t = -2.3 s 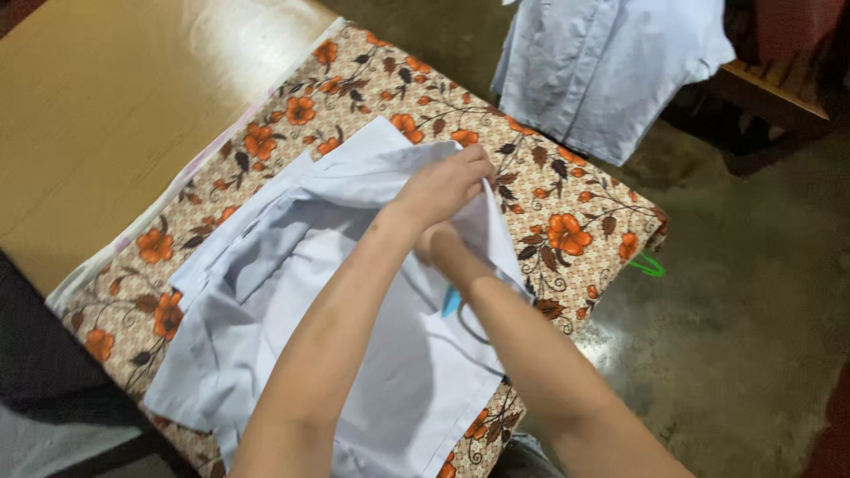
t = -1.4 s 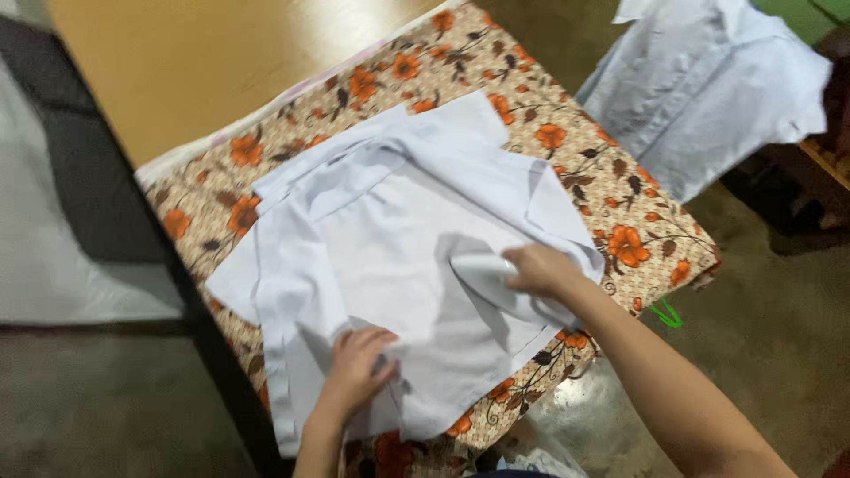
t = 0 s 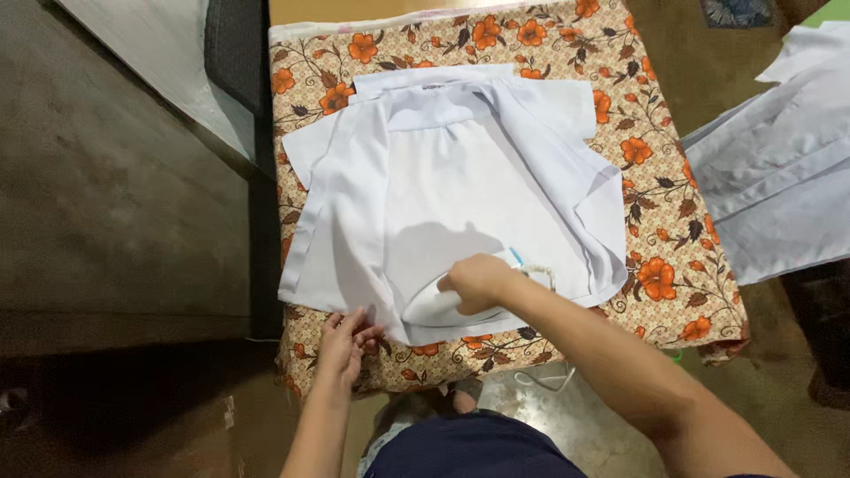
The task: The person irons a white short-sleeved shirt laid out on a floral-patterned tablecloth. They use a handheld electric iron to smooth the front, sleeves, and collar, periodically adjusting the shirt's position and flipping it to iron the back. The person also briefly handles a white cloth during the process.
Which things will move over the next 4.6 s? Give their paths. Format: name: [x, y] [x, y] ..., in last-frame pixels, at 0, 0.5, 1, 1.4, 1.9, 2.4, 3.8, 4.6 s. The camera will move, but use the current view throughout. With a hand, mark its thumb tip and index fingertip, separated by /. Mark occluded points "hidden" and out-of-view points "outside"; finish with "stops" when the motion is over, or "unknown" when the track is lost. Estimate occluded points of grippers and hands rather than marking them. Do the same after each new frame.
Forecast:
white short-sleeved shirt: [449, 206] [447, 205] [444, 206] [449, 206] [450, 202] [472, 187] [465, 184] [420, 117]
white electric iron: [465, 295] [457, 267] [479, 258] [519, 230] [583, 345] [705, 120] [660, 115] [660, 115]
left hand: [359, 308]/[345, 311] [343, 314]/[320, 314] [369, 299]/[356, 280] [432, 249]/[429, 227] [479, 252]/[462, 209] [488, 254]/[473, 208] [433, 71]/[434, 64] outside
right hand: [466, 298]/[440, 284] [457, 274]/[435, 258] [475, 271]/[459, 256] [522, 219]/[520, 198] [578, 343]/[566, 330] [691, 152]/[708, 137] [571, 109]/[566, 104] outside

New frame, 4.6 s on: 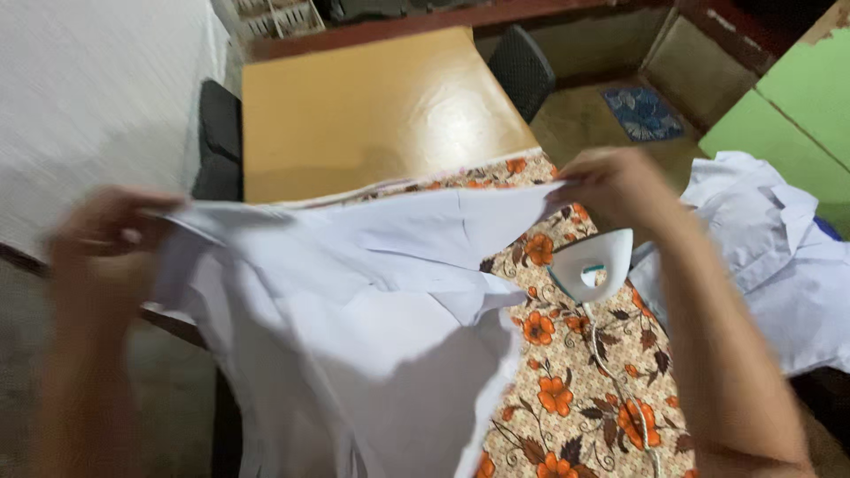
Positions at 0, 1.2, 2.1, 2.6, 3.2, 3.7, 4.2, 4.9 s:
white short-sleeved shirt: [352, 325] [354, 333] [346, 333] [345, 339] [349, 344] [342, 349] [345, 344] [351, 346]
white electric iron: [592, 268] [592, 268] [592, 268] [592, 268] [584, 281] [498, 401] [512, 426] [501, 397]
left hand: [172, 217]/[168, 210] outside [487, 346]/[478, 332] [506, 389]/[516, 363] [476, 475]/[484, 463] [417, 447]/[430, 450] [410, 439]/[419, 448] [413, 443]/[423, 454]
right hand: [556, 199]/[555, 182] [526, 386]/[514, 375] [522, 379]/[525, 375] [537, 407]/[536, 408] [581, 290]/[593, 274] [478, 380]/[508, 383] [485, 397]/[515, 396] [476, 418]/[489, 383]

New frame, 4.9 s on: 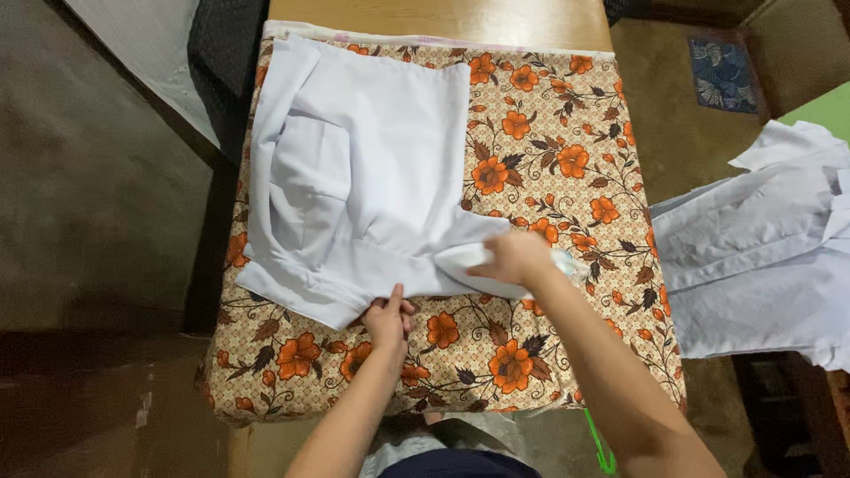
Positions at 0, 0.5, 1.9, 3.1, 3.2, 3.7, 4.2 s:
white electric iron: [498, 266] [481, 270] [489, 271] [471, 271] [471, 271] [505, 280] [509, 264]
right hand: [467, 276]/[488, 255] [459, 293]/[478, 268] [472, 244]/[500, 245] [445, 288]/[466, 264] [447, 292]/[466, 267] [472, 282]/[497, 271] [478, 246]/[507, 242]

